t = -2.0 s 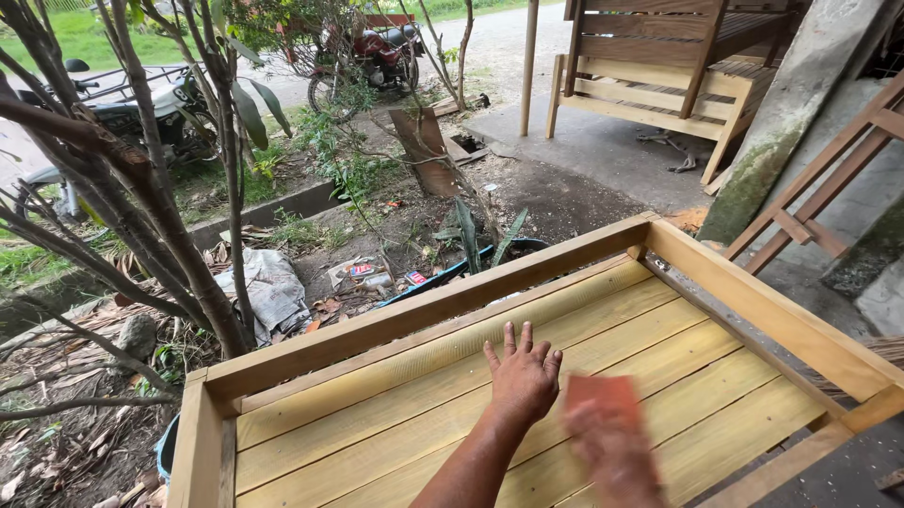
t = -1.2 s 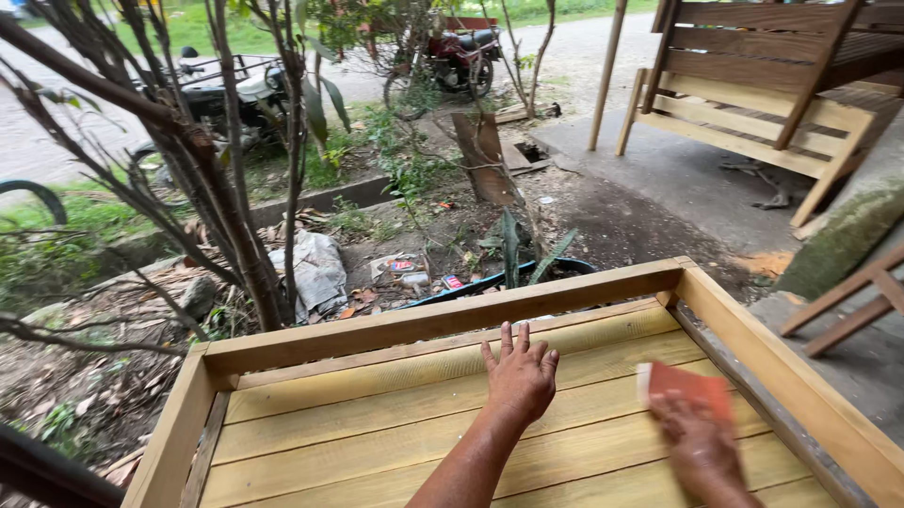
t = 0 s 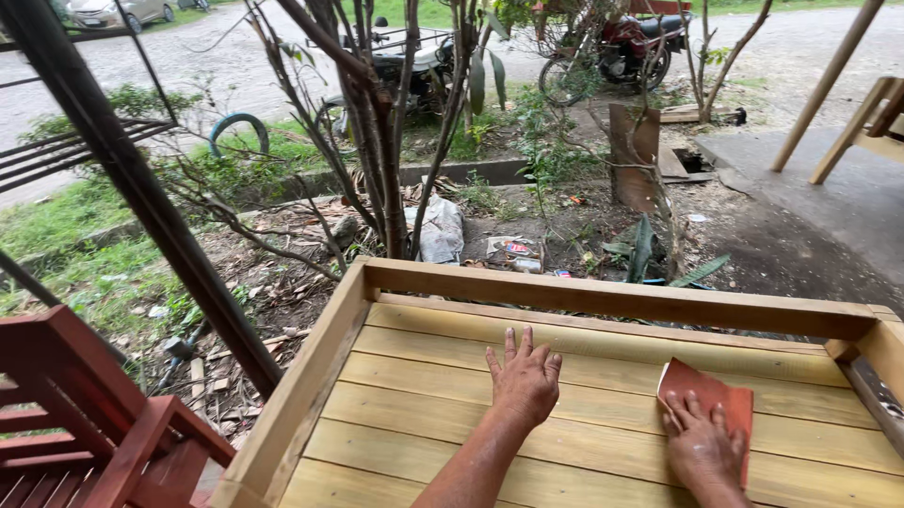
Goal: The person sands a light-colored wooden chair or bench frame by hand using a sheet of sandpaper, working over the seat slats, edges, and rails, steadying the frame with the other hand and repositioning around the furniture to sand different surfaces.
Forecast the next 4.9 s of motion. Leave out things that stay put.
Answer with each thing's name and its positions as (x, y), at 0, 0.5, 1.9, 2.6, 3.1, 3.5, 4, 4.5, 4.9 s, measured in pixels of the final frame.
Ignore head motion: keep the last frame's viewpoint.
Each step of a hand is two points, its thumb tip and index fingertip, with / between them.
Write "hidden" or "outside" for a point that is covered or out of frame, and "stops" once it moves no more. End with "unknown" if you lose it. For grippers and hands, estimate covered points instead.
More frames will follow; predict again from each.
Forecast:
orange sandpaper sheet: (708, 411) (580, 424) outside outside outside (454, 505) (366, 461) (277, 462) (364, 489)
left hand: (559, 353)/(549, 343) (489, 381)/(483, 366) (515, 445)/(489, 408) outside/(515, 467) (513, 502)/(475, 453) (407, 479)/(444, 466) (327, 444)/(348, 439) (284, 486)/(289, 454) outside/(384, 475)
right hand: (649, 403)/(652, 383) (541, 434)/(530, 410) outside/(503, 499) outside outside/(512, 495) (499, 498)/(489, 467) (451, 474)/(440, 462) (411, 448)/(405, 431) (439, 456)/(427, 427)

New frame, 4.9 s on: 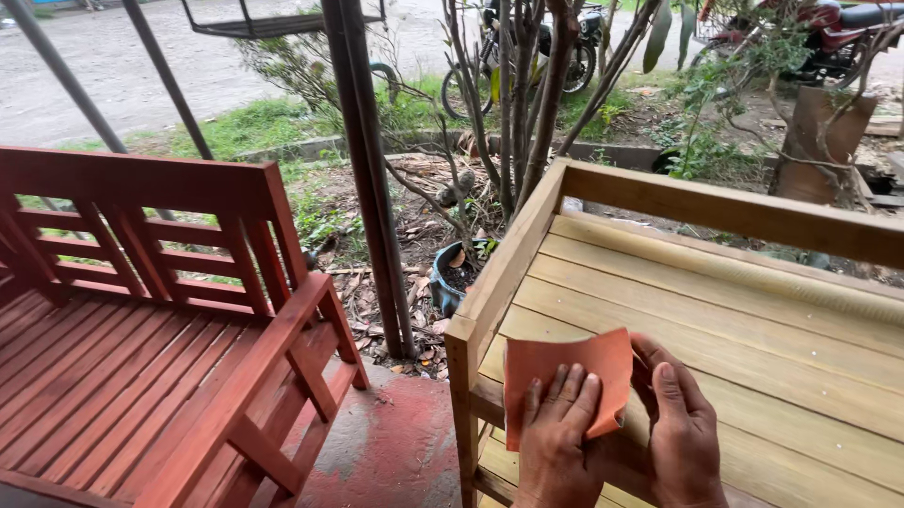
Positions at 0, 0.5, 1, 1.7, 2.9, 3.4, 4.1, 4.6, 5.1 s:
orange sandpaper sheet: (566, 384) (586, 400) (574, 418) (642, 423) (544, 358) (548, 377) (575, 375) stops
left hand: (606, 425)/(591, 375) (610, 428)/(613, 394) (585, 439)/(597, 397) (643, 442)/(666, 411) (595, 386)/(588, 362) (599, 410)/(592, 373) (632, 415)/(606, 377) (625, 424)/(617, 387) (641, 424)/(623, 386)
right hand: (670, 369)/(644, 341) (705, 404)/(653, 341) (658, 420)/(657, 351) (801, 415)/(803, 377) (853, 452)/(833, 419) (849, 448)/(821, 427) (865, 453)/(832, 431) (886, 469)/(857, 438) (881, 475)/(844, 440)

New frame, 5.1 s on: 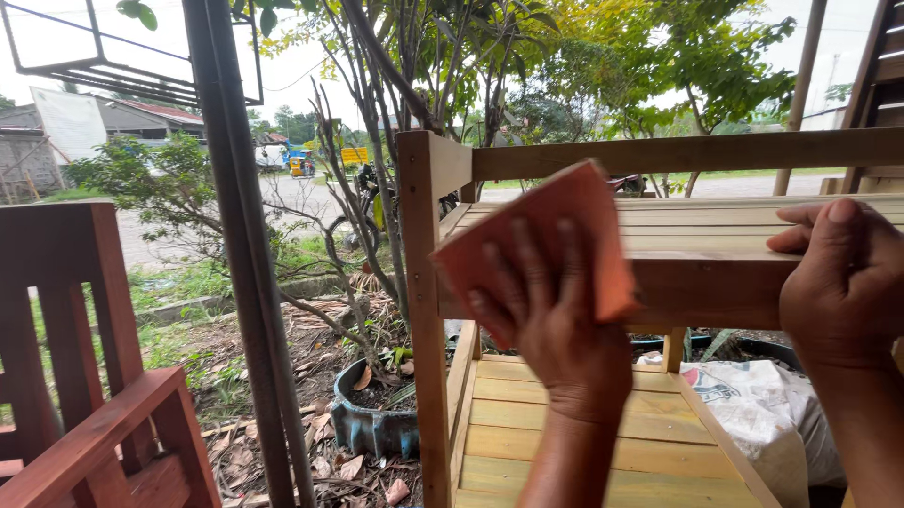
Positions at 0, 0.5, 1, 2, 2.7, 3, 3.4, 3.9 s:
orange sandpaper sheet: (537, 254) (550, 248) (539, 249) (606, 251) (855, 256) (676, 266) (742, 287) (742, 288)
left hand: (620, 291)/(584, 229) (625, 292)/(587, 230) (627, 268)/(581, 210) (706, 268)/(668, 218) (860, 299)/(872, 218) (748, 299)/(749, 234) (805, 325)/(811, 264) (836, 321)/(823, 259)
right hand: (845, 212)/(796, 235) (847, 203)/(790, 220) (825, 211)/(767, 225) outside outside outside outside outside

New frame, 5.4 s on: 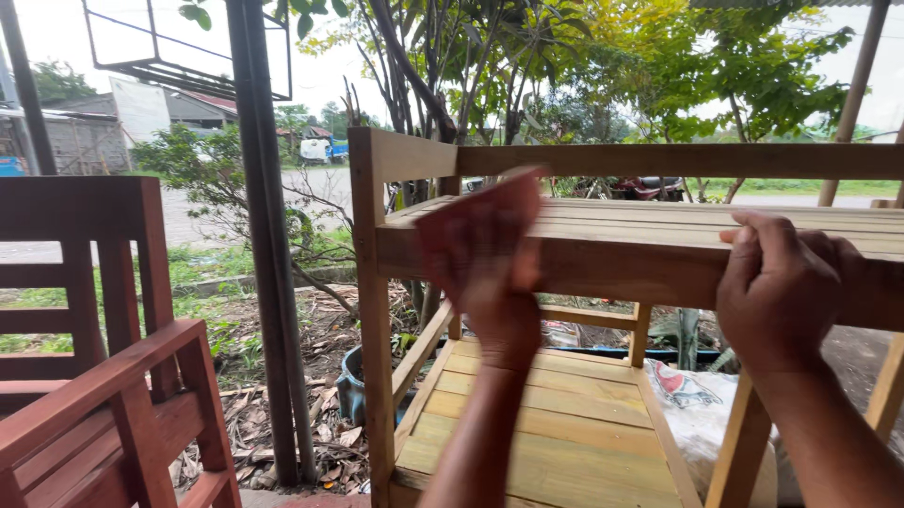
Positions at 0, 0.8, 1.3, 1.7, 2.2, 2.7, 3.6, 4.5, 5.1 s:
orange sandpaper sheet: (477, 233) (364, 300) (371, 191) (373, 205) (377, 205) (369, 198) (367, 158) (373, 148) (378, 143)
left hand: (523, 259)/(525, 211) (402, 322)/(382, 279) (411, 206)/(376, 163) (416, 223)/(390, 173) (412, 230)/(396, 168) (402, 210)/(382, 150) (405, 174)/(382, 119) (411, 168)/(386, 104) (417, 161)/(392, 101)
right hand: (751, 229)/(736, 234) (609, 231)/(610, 237) (617, 235)/(611, 243) (611, 231)/(607, 236) (610, 230)/(607, 235) (609, 229)/(607, 236) (610, 239)/(616, 250) (618, 247)/(616, 254) (613, 248)/(612, 252)

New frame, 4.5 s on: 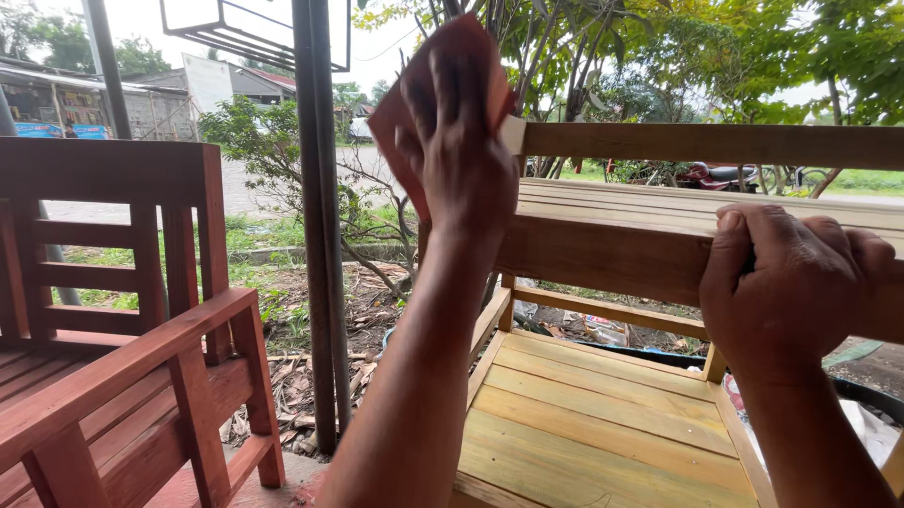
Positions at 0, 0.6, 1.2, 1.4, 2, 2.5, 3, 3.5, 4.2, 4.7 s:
orange sandpaper sheet: (442, 110) (448, 104) (432, 94) (437, 169) (422, 335) (427, 348) (423, 318) (465, 259) (614, 247) (620, 229)
light wooden slatted shelf frame: (664, 282) (664, 282) (664, 282) (664, 282) (664, 282) (664, 282) (664, 282) (664, 282) (666, 252) (679, 215)
left hand: (483, 135)/(461, 57) (491, 126)/(468, 52) (482, 78)/(448, 28) (475, 174)/(451, 112) (461, 329)/(438, 283) (474, 353)/(439, 306) (452, 328)/(427, 283) (537, 269)/(493, 227) (637, 279)/(642, 223) (643, 251)/(644, 200)
right hand: (744, 240)/(737, 249) (738, 241)/(732, 247) (732, 238)/(729, 250) (733, 241)/(725, 244) (729, 231)/(720, 236) (728, 231)/(719, 238) (729, 234)/(721, 239) (737, 227)/(729, 241) (751, 204)/(730, 208) (753, 185)/(732, 189)

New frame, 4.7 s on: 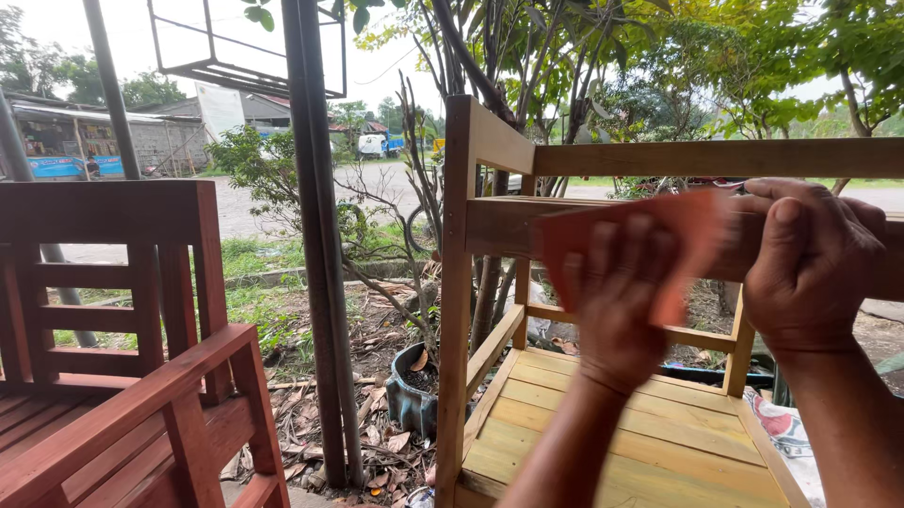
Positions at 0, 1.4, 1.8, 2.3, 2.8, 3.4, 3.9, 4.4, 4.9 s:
orange sandpaper sheet: (631, 257) (776, 220) (628, 216) (636, 200) (634, 194) (626, 191) (716, 192) (491, 299) (503, 296)
light wooden slatted shelf frame: (706, 275) (821, 299) (764, 303) (761, 301) (759, 300) (755, 301) (749, 304) (711, 306) (690, 304)
left hand: (659, 281)/(657, 225) (805, 238)/(797, 172) (681, 226)/(678, 183) (685, 214)/(690, 169) (653, 221)/(684, 170) (635, 207)/(674, 156) (722, 207)/(766, 154) (498, 305)/(532, 253) (522, 313)/(539, 269)
right hand: (783, 208)/(758, 211) (862, 302)/outside (821, 336)/(883, 318) (816, 333)/(881, 307) (816, 331)/(902, 286) (830, 324)/(895, 293) (828, 326)/(895, 297) (830, 316)/(891, 292) (632, 411)/(658, 364)

